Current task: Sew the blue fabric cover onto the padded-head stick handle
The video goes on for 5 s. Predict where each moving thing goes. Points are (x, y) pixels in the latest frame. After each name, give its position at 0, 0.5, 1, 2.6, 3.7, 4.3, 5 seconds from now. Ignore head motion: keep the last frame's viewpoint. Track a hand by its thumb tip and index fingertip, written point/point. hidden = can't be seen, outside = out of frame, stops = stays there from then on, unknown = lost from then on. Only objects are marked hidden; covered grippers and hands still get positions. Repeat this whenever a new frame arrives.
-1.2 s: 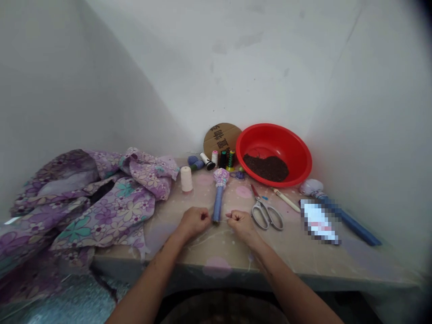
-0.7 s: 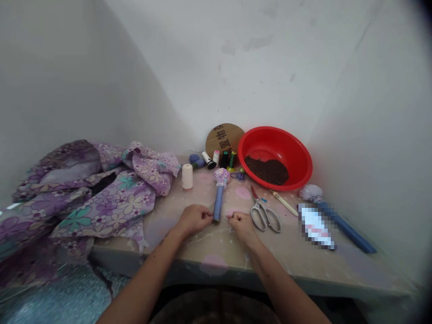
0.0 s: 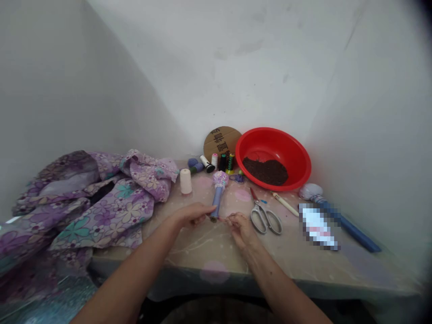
left hand: (217, 206)/(209, 220) (214, 212)/(203, 221) (214, 217)/(214, 221) (213, 221)/(209, 225) (217, 204)/(217, 210) (209, 198)/(212, 200) (208, 201)/(212, 203)
right hand: (230, 220)/(236, 224) (229, 223)/(236, 227) (230, 224)/(236, 227) (260, 197)/(267, 204) (252, 187)/(252, 189) (220, 227)/(214, 222) (213, 229)/(210, 217)

